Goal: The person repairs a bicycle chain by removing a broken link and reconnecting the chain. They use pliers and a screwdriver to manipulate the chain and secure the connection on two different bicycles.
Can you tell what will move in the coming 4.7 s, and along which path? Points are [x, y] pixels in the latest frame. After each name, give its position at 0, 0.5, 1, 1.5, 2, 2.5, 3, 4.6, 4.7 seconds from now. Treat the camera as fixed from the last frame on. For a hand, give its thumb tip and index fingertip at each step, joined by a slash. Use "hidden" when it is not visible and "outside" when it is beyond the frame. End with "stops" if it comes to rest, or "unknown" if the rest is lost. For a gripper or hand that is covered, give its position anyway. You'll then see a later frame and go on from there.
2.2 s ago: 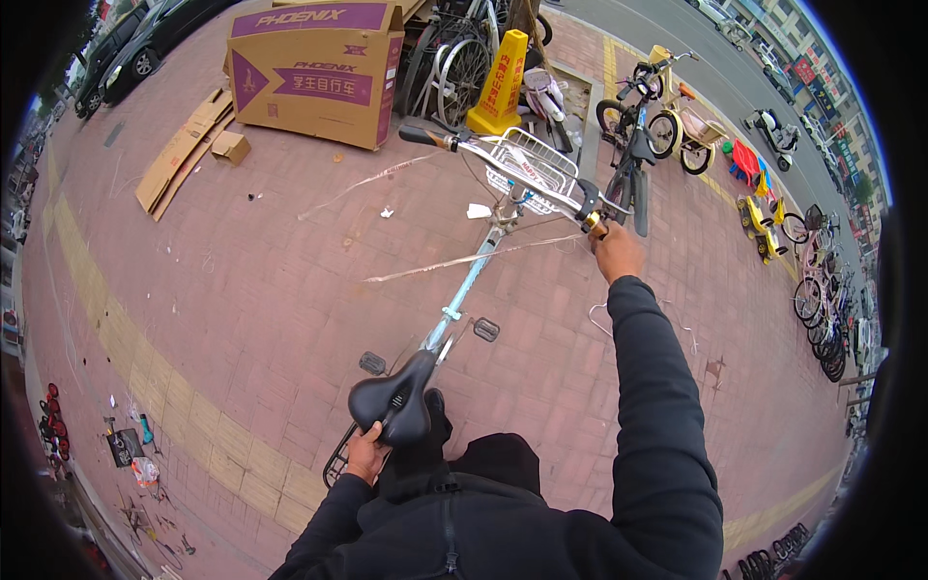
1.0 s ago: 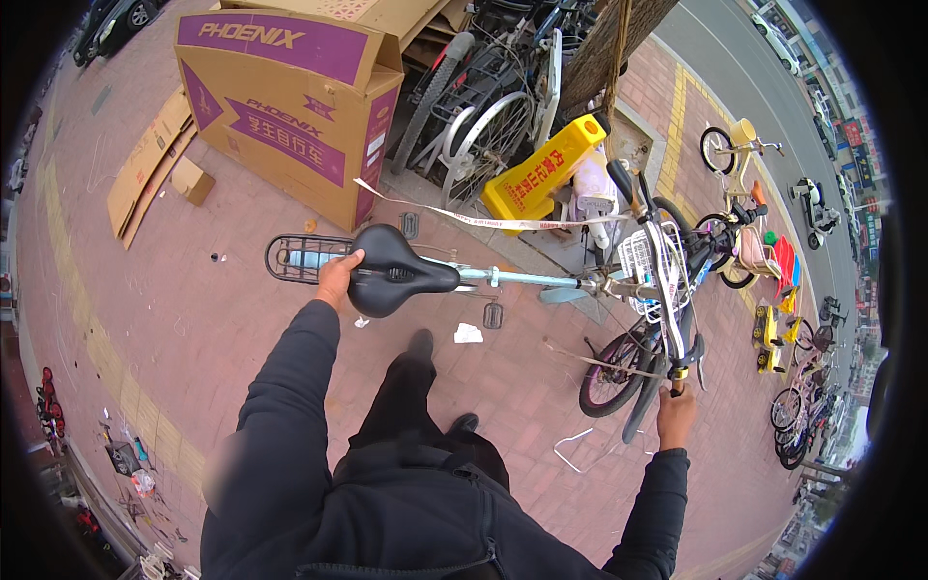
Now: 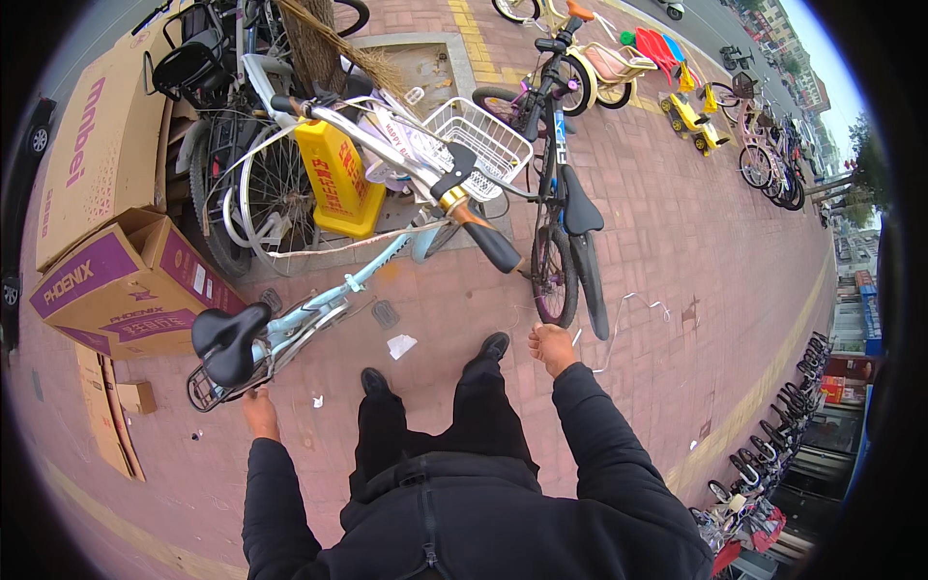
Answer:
black Phoenix bicycle with purple rims: [555, 174] [555, 174] [549, 169] [573, 174] [605, 285] [558, 453] [450, 559] outside outside
blue chain guard: hidden [571, 185] [572, 210] [585, 200] [605, 309] [523, 485] [436, 574] hidden hidden
left hand: [263, 385]/[256, 387] [531, 282]/[513, 273] [489, 120]/[479, 122] [533, 114]/[523, 118] [590, 222]/[582, 214] [577, 413]/[579, 405] [552, 550]/[553, 549] outside outside
right hand: [536, 319]/[531, 326] [551, 279]/[547, 286] [548, 226]/[540, 242] [580, 229]/[567, 239] [574, 350]/[562, 351] [475, 470]/[464, 465] [332, 518]/[318, 498] outside outside

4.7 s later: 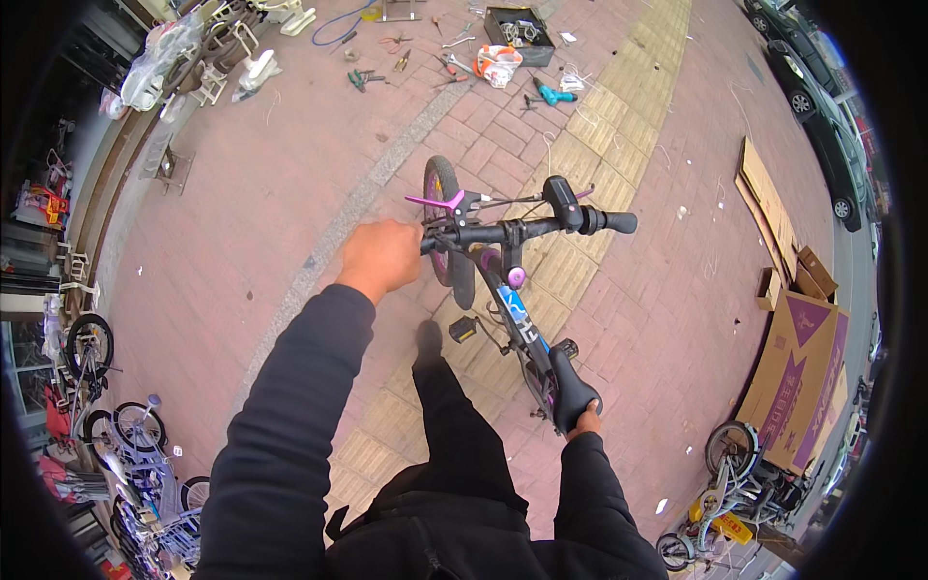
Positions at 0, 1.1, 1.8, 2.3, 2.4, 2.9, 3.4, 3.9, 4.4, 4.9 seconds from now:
black Phoenix bicycle with purple rims: [522, 325] [458, 91] [466, 41] outside outside [436, 8] [400, 84] [368, 142] [355, 136] [353, 130]
blue chain guard: hidden hidden [478, 44] outside outside [448, 8] [437, 78] [417, 139] [408, 148] [399, 130]
left hand: [405, 254]/[406, 248] [396, 0]/[397, 4] outside outside outside [337, 12]/[338, 16] [356, 10]/[359, 14] [398, 49]/[403, 53] [446, 192]/[459, 200] [425, 158]/[432, 167]
right hand: [597, 397]/[582, 404] [532, 207]/[518, 233] [501, 154]/[485, 180] outside/[457, 9] outside [412, 10]/[408, 10] [325, 80]/[327, 92] [263, 127]/[267, 132] [254, 92]/[251, 91] [222, 103]/[221, 104]

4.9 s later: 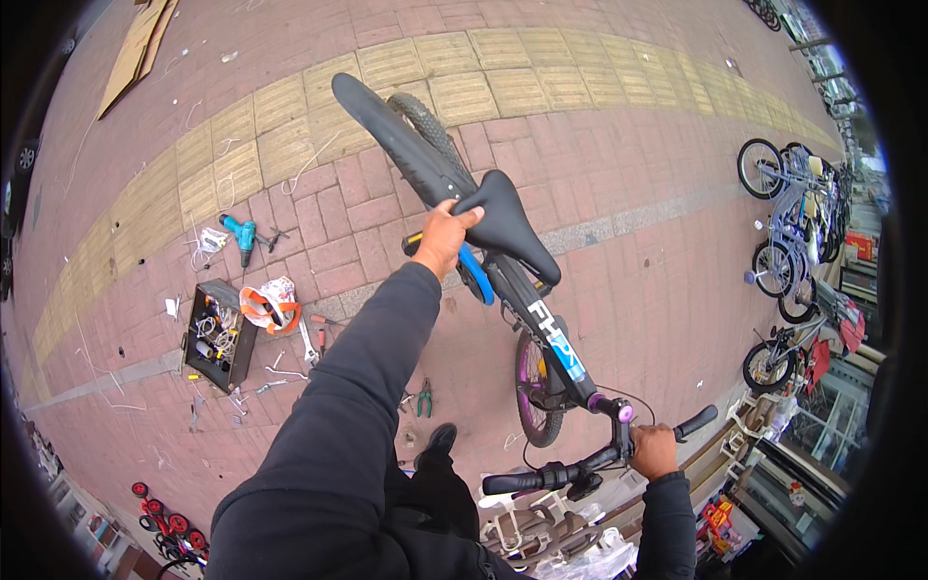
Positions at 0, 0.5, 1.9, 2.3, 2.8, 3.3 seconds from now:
black Phoenix bicycle with purple rims: [529, 307] [505, 372] [446, 469] [420, 475] [398, 478] [447, 435]
blue chain guard: [476, 273] [447, 366] [398, 434] [401, 459] [375, 462] hidden
left hand: [478, 212]/[472, 204] [416, 412]/[411, 399] [359, 487]/[364, 474] [360, 349]/[355, 344] [416, 355]/[409, 349] [350, 466]/[366, 438]
right hand: [630, 445]/[631, 444] [619, 490]/[619, 488] outside/[526, 579] outside outside [555, 551]/[556, 547]

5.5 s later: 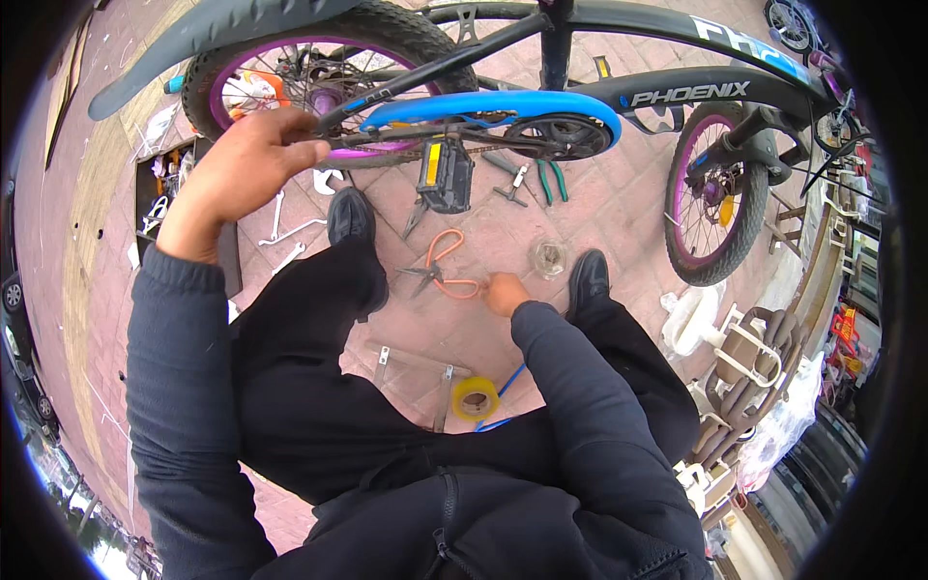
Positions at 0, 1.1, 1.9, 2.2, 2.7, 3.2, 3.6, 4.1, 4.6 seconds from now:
orange-handled screwdriver: hidden [338, 280] [324, 218] [391, 241] [394, 208] [399, 212] [395, 215] [390, 205] [397, 200]
dark-handled screwdriver: [486, 286] [517, 335] hidden hidden [531, 346] stops
left hand: [314, 151]/[310, 130] [331, 283]/[329, 283] [307, 174]/[300, 169] [386, 178]/[397, 180] [385, 140]/[397, 138] [389, 141]/[399, 137] [383, 137]/[386, 121] [386, 136]/[393, 112] [387, 134]/[397, 122]
right hand: [482, 291]/[488, 289] [508, 311]/[513, 306] [340, 283]/[357, 228] [379, 261]/[378, 265] [393, 226]/[389, 227] [396, 227]/[392, 223] [408, 217]/[381, 216] [380, 225]/[374, 221] [389, 218]/[402, 202]

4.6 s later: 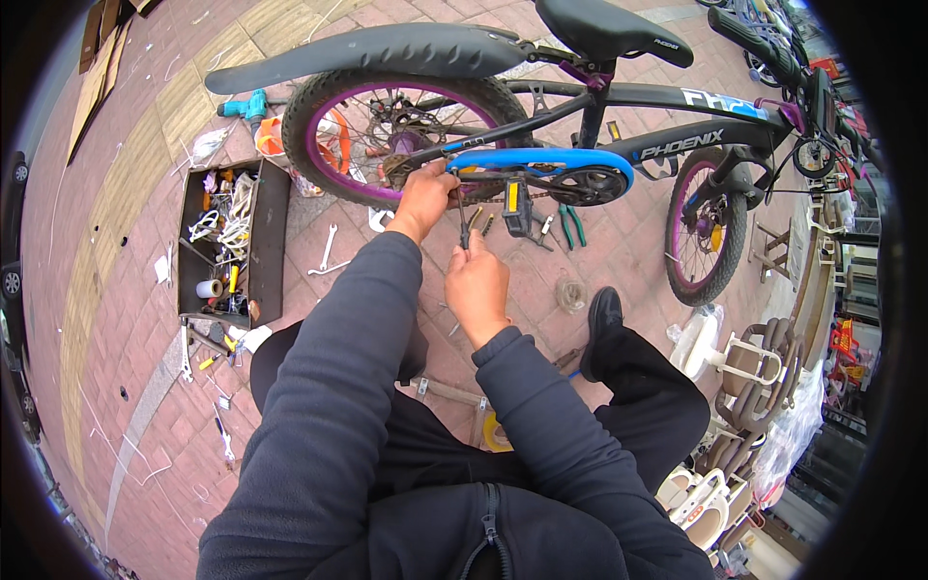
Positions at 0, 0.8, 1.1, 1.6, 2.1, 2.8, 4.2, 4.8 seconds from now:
left hand: [454, 178]/[460, 170] [456, 177]/[461, 169] [455, 177]/[460, 167] [452, 176]/[455, 169] [449, 175]/[453, 169] [448, 172]/[454, 167] [460, 183]/[465, 192] [450, 174]/[461, 182]
right hand: [458, 246]/[466, 235] [466, 246]/[455, 247] [475, 248]/[466, 237] [457, 257]/[458, 259] [456, 257]/[473, 261] [454, 259]/[456, 261] [466, 256]/[451, 260] [449, 262]/[450, 264]

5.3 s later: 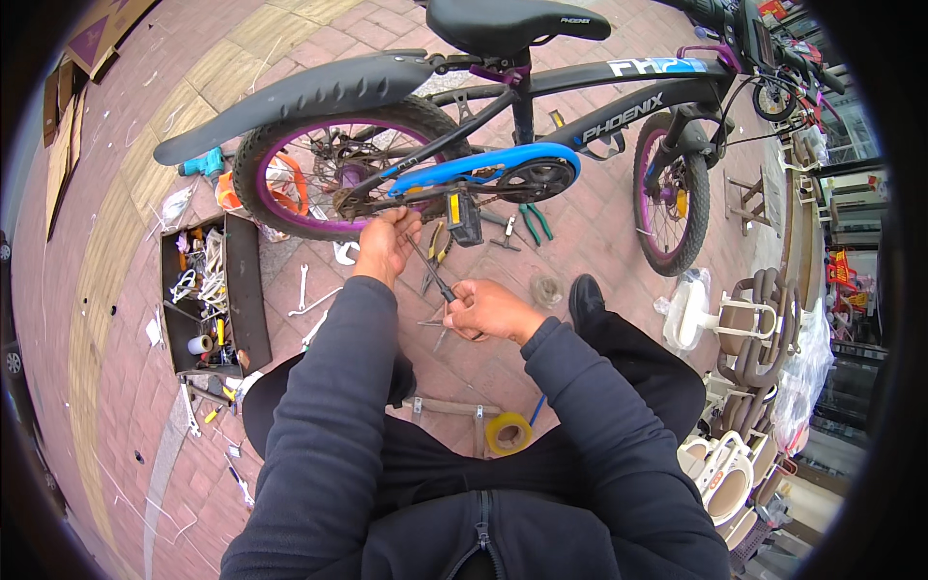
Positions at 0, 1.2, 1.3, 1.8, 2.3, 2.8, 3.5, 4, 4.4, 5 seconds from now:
orange-handled screwdriver: [442, 286] [636, 202] [641, 209] [609, 187] [582, 161] [584, 170] [545, 182] [607, 135] [629, 158] [584, 216]
blue chain guard: [489, 159] [489, 159] [489, 159] [496, 159] [497, 156] [505, 147] [494, 164] [508, 160] [509, 156] [503, 150]
left hand: [399, 210]/[408, 209] [486, 245]/[461, 235] [475, 203]/[455, 191] [448, 173]/[444, 168] [480, 162]/[482, 158] [503, 150]/[499, 140] [481, 160]/[454, 130] [479, 168]/[463, 121] [477, 161]/[461, 131] [479, 145]/[460, 113]
right hand: [447, 321]/[458, 317] [648, 195]/[654, 189] [659, 189]/[661, 186] [598, 193]/[596, 187] [571, 165]/[573, 154] [575, 178]/[577, 168] [556, 179]/[542, 156] [629, 90]/[623, 106] [618, 106]/[619, 114] [570, 185]/[573, 192]

